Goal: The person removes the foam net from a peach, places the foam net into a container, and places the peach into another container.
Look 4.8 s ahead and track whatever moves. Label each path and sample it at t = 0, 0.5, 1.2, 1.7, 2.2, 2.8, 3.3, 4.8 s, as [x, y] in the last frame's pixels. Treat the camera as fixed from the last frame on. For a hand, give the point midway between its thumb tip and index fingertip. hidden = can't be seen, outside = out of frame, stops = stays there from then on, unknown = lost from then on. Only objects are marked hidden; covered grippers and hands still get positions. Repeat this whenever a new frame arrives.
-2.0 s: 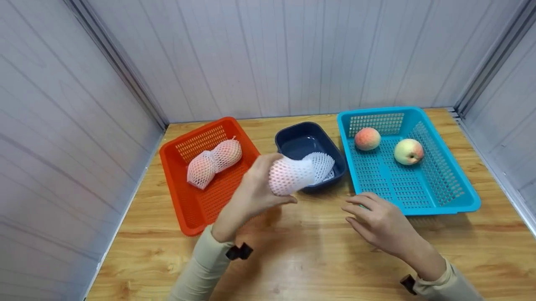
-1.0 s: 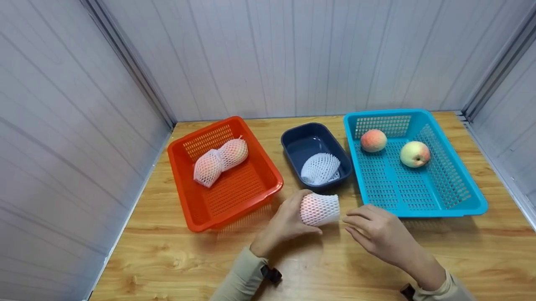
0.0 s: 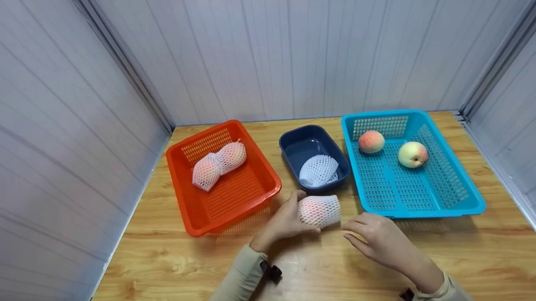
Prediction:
pink-orange peach: [313, 211] [310, 213] [315, 213] [317, 213] [311, 213] [311, 215] [315, 216] [325, 214]
left hand: [310, 209] [299, 214] [316, 215] [312, 214] [309, 213] [310, 216] [312, 216] [300, 203]
right hand: [340, 232] [343, 234] [335, 223] [326, 214] [338, 210] [325, 215] [315, 216] [324, 215]

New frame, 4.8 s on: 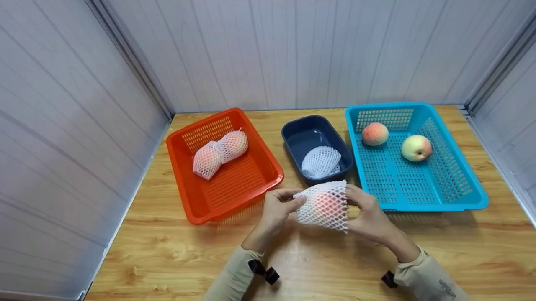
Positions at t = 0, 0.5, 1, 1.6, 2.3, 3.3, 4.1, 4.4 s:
pink-orange peach: [327, 206] [351, 201] [361, 204] [384, 202] [387, 199] [389, 195] [410, 145] [411, 112]
white foam net: [323, 206] [320, 203] [317, 203] [327, 187] [330, 153] [330, 157] [324, 155] [325, 156]
left hand: [302, 194] [299, 192] [295, 194] [300, 187] [308, 156] [310, 154] [318, 168] [316, 170]
right hand: [327, 206] [348, 204] [360, 208] [384, 203] [386, 199] [388, 196] [407, 145] [405, 108]

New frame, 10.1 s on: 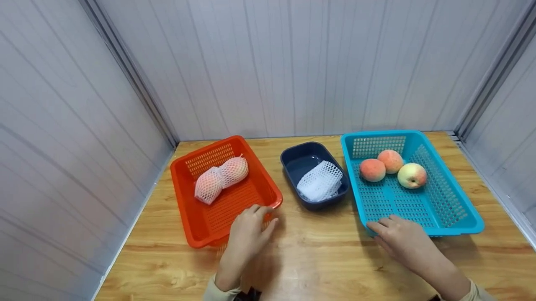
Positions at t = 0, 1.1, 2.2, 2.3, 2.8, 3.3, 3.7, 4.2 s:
white foam net: [209, 185] [209, 185] [210, 190] [211, 190] [213, 187] [214, 181] [214, 179] [210, 173]
left hand: [273, 213] [220, 175] [212, 172] [211, 171] [214, 174] [212, 179] [212, 181] [207, 177]
right hand: [367, 231] [367, 232] [283, 217] [278, 214] [271, 206] stops

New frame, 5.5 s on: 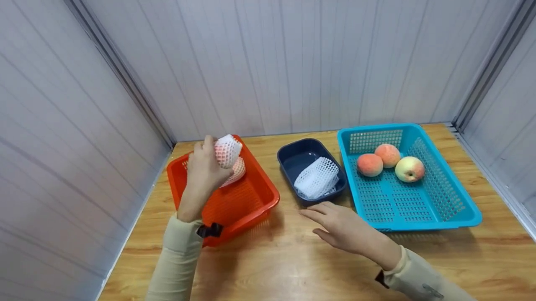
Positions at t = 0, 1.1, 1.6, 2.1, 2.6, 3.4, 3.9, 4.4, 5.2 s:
pink-orange peach: [224, 153] [280, 190] [300, 208] [310, 221] [313, 224] [313, 227] stops
white foam net: [227, 150] [285, 189] [306, 207] [317, 220] [319, 223] [319, 227] stops
left hand: [223, 154] [277, 191] [297, 209] [308, 222] [307, 223] [311, 229] stops
right hand: [304, 220] [344, 222] [346, 223] [339, 222] [332, 226] [327, 231] [325, 228] [326, 228] [331, 230]

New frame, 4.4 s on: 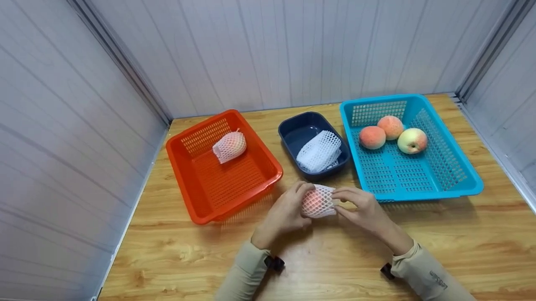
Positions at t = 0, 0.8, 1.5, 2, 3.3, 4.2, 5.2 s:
left hand: [309, 202] [313, 201] [312, 197] [303, 198] [296, 194] [313, 197] [314, 202]

